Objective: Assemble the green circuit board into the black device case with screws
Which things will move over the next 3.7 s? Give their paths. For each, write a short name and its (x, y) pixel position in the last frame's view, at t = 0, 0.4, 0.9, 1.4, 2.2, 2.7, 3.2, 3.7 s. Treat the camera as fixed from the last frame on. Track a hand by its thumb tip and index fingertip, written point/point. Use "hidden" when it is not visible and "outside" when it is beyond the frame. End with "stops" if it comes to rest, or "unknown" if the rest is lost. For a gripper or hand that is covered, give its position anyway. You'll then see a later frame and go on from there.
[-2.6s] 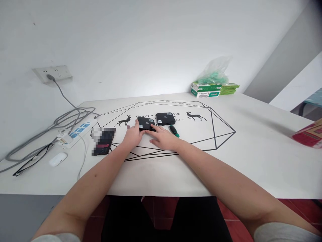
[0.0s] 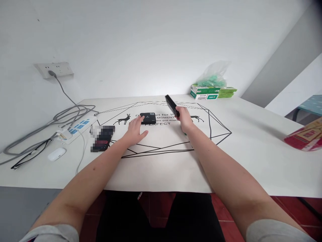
black device case: (172, 106) (147, 122) (156, 135) (160, 142) stops
green and black screwdriver: (187, 133) (187, 133) (187, 133) (171, 117) (165, 123) stops
left hand: (146, 131)/(144, 117) (151, 135)/(139, 109) (156, 148)/(156, 123) (158, 153)/(160, 135) (163, 154)/(164, 136) (161, 155)/(164, 137) (161, 155)/(163, 136) (158, 156)/(163, 136)
right hand: (178, 108)/(175, 110) (156, 120)/(142, 125) (178, 125)/(186, 120) (168, 109)/(173, 103) (157, 118)/(160, 112) (166, 113)/(163, 112) unknown

